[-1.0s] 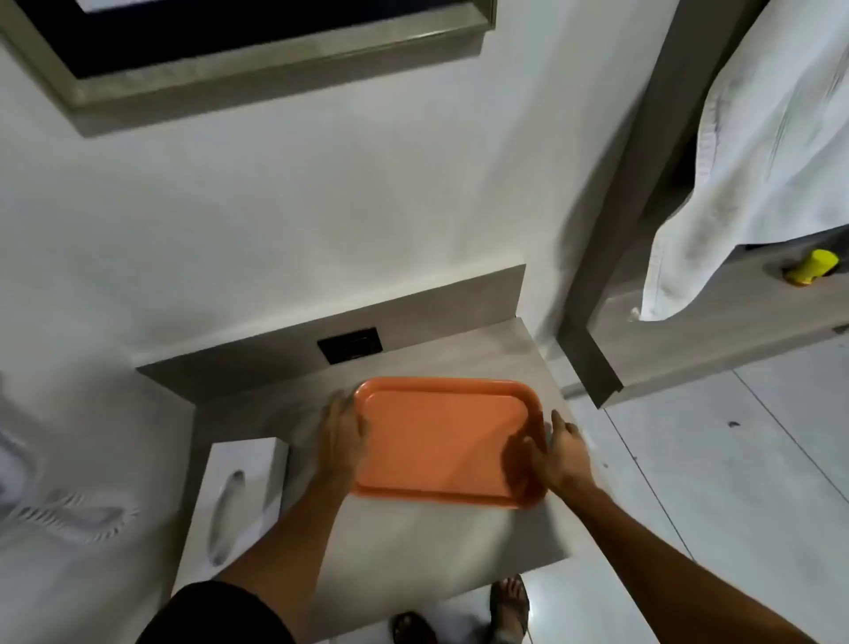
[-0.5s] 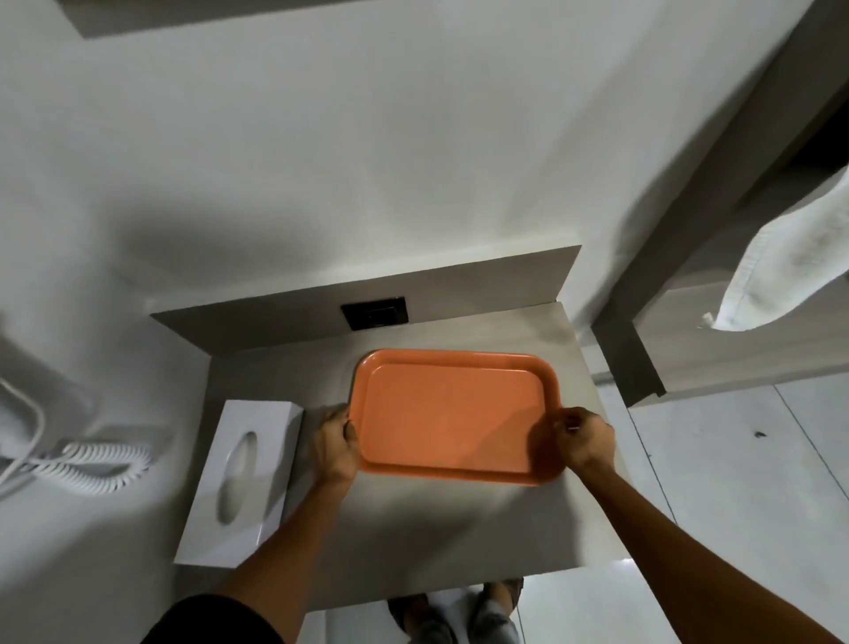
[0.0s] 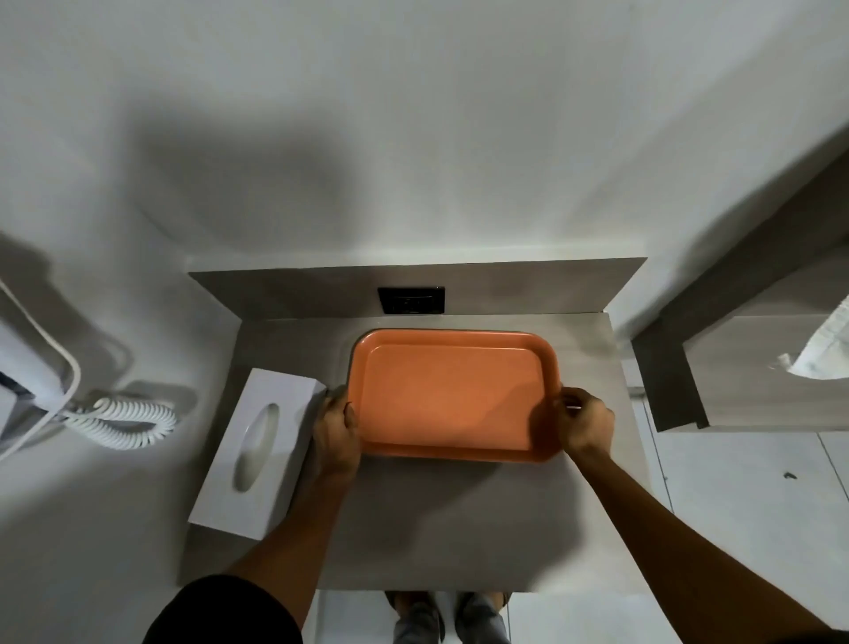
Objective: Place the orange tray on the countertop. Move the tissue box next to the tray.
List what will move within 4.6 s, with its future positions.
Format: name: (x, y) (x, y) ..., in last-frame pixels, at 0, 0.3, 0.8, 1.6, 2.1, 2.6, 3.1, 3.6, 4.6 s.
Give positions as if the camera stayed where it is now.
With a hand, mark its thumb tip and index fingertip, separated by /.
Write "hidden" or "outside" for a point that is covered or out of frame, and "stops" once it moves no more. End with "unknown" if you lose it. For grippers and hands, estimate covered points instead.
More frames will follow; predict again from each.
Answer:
orange tray: (454, 394) (453, 392) (454, 393) (449, 371) stops
white tissue box: (260, 450) (260, 450) (260, 450) (260, 450) (260, 450) (262, 440) (263, 392) (261, 386) (244, 369)
left hand: (348, 408)/(348, 399) (387, 432)/(358, 399) (425, 501)/(400, 447) (422, 472)/(400, 423) (313, 463)/(266, 426) (289, 485)/(226, 450) (297, 424)/(233, 399) (295, 417)/(229, 393) (268, 428)/(228, 408)
right hand: (562, 403)/(561, 396) (530, 427)/(550, 391) (499, 511)/(502, 459) (498, 478)/(498, 430) (376, 518)/(364, 468) (330, 525)/(329, 470) (329, 524)/(329, 468) (328, 518)/(330, 468) (283, 409)/(272, 373)

